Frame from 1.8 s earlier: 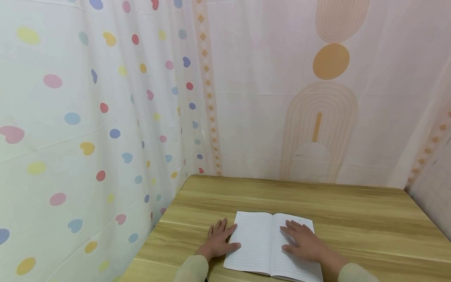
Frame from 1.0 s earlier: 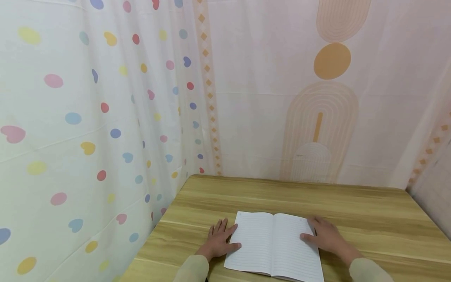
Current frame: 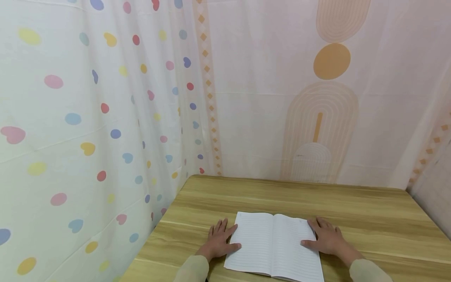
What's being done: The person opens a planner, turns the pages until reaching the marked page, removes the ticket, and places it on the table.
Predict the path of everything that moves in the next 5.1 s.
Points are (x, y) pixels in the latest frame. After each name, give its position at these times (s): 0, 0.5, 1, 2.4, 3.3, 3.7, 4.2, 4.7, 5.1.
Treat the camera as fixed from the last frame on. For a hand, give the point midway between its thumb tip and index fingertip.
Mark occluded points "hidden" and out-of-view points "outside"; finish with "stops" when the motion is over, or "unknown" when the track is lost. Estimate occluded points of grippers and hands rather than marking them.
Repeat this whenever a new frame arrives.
right hand: (293, 229) (293, 229) (293, 227) (289, 219) (270, 214) (255, 243) (259, 237) (289, 222) (290, 227)

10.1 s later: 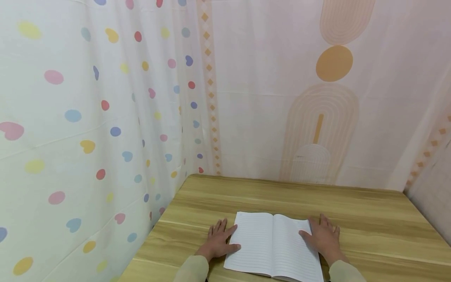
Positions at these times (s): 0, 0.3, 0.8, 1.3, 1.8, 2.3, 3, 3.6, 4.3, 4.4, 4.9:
right hand: (293, 223) (293, 223) (294, 221) (298, 219) (288, 209) (254, 234) (286, 226) (293, 231) (292, 230) (291, 229) (294, 224)

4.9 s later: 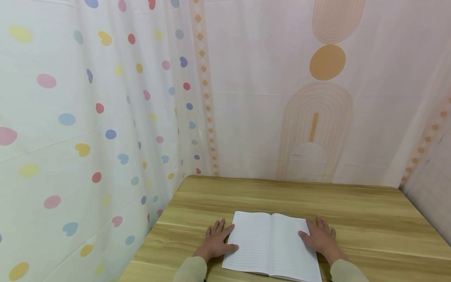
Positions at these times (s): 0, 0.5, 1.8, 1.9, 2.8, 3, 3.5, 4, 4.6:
right hand: (291, 223) (288, 222) (290, 217) (291, 217) (247, 243) (248, 245) (267, 232) (282, 225) (280, 228)

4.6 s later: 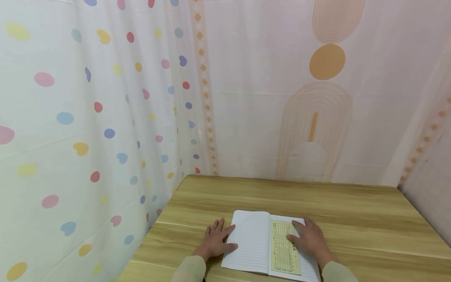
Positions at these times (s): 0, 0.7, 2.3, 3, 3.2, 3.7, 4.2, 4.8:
yellow paper ticket: (285, 247) (287, 242) (353, 244) stops
right hand: (279, 227) (281, 223) (350, 221) (297, 227) (293, 232) (293, 236) unknown

